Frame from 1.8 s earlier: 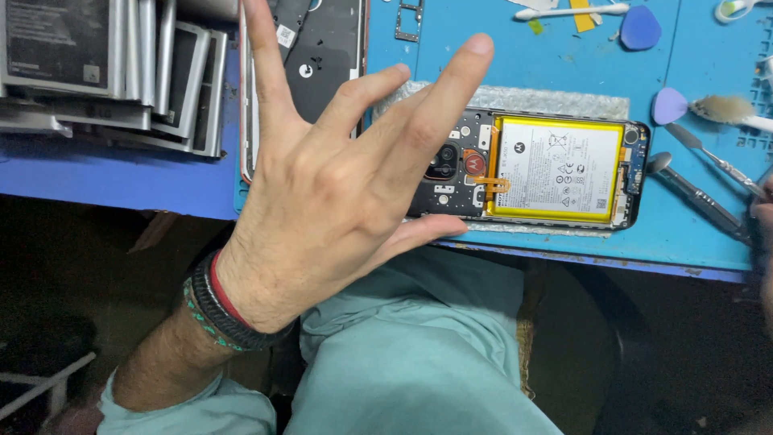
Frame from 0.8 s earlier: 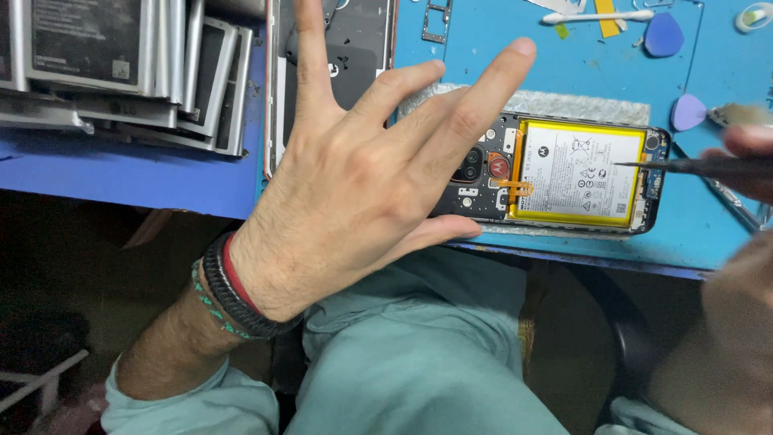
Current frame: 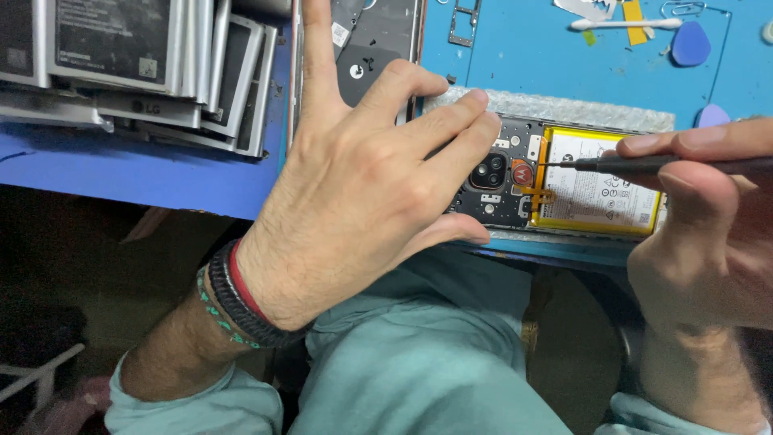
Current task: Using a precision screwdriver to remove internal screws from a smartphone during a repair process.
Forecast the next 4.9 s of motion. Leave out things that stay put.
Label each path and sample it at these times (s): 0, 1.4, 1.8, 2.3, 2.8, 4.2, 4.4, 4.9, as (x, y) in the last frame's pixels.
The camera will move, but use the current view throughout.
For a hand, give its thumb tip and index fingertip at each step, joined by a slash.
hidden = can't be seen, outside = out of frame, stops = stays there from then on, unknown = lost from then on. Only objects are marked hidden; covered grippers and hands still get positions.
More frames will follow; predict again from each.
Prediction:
black precision screwdriver: hidden (730, 222) (748, 212) (767, 230) outside outside outside outside
opened smartphone with yellow-edged battery: (562, 176) (601, 202) (601, 202) (601, 202) (578, 183) (571, 185) stops
left hand: (479, 242)/(479, 107) (644, 194)/(623, 148) (612, 175)/(651, 124) (644, 188)/(607, 165) (543, 158)/(545, 136) (576, 105)/(513, 141) (560, 107)/(511, 151) (540, 115)/(501, 160)
right hand: (701, 155)/(686, 140) (696, 103)/(661, 88) (711, 100)/(691, 81) (666, 140)/(700, 97) (698, 115)/(771, 65) (690, 110)/outside (704, 110)/outside (722, 89)/(769, 38)

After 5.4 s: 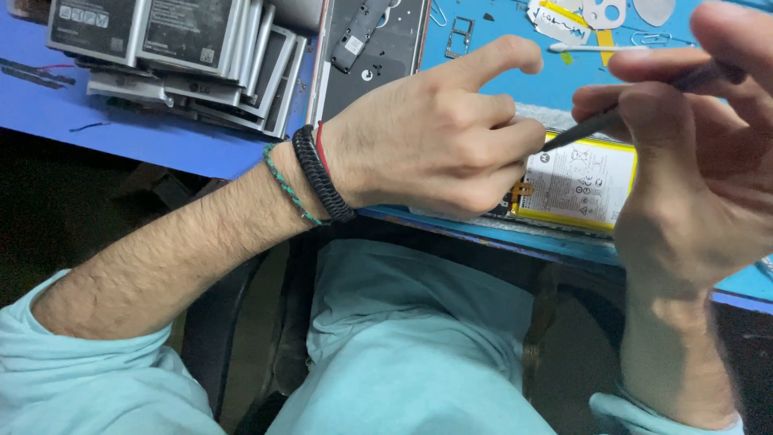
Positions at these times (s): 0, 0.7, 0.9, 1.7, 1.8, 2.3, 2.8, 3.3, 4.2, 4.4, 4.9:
black precision screwdriver: (628, 111) (690, 161) (684, 161) (672, 175) (671, 173) (664, 184) (612, 205) (590, 216) (562, 233) (553, 228) (575, 215)
left hand: (499, 126)/(482, 159) (533, 119)/(505, 159) (542, 127)/(530, 138) unknown
right hand: (656, 79)/(715, 22) (772, 149)/(760, 105) outside/(764, 103) (763, 170)/(709, 140) (759, 172)/(704, 139) (749, 178)/(727, 150) (647, 195)/(642, 166) (627, 234)/(673, 210) (590, 233)/(598, 201) (593, 224)/(592, 229) (622, 226)/(616, 207)

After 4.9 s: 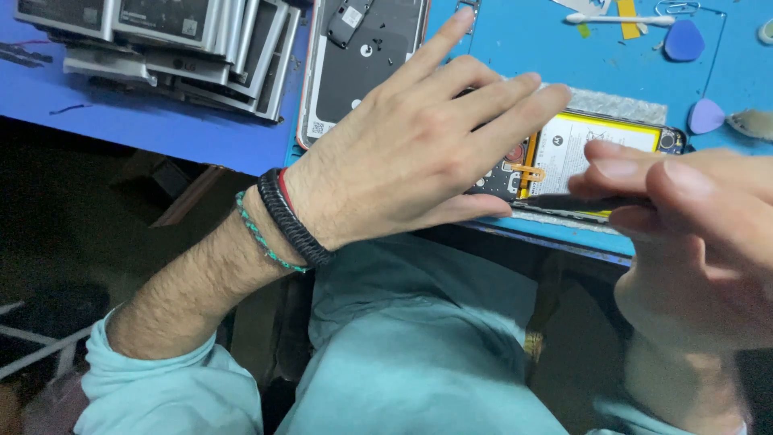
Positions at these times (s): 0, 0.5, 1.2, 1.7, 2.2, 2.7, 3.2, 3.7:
black precision screwdriver: (598, 203) (635, 167) (633, 169) (635, 149) (627, 149) (640, 138) (697, 178) hidden
opened smartphone with yellow-edged battery: (558, 161) (570, 142) (585, 131) (581, 134) (586, 138) (590, 136) (588, 137) (602, 129)
left hand: (501, 211)/(562, 101) (506, 181)/(519, 116) (524, 179)/(485, 217) (527, 188)/(491, 221) (527, 194)/(492, 216) (542, 189)/(505, 211) (517, 114)/(480, 152) (546, 162)/(550, 104)
right hand: (650, 215)/(645, 195) (696, 187)/(689, 134) (654, 168)/(691, 147) (697, 149)/(686, 109) (678, 131)/(710, 91) (659, 135)/(715, 82) outside/(732, 154) unknown

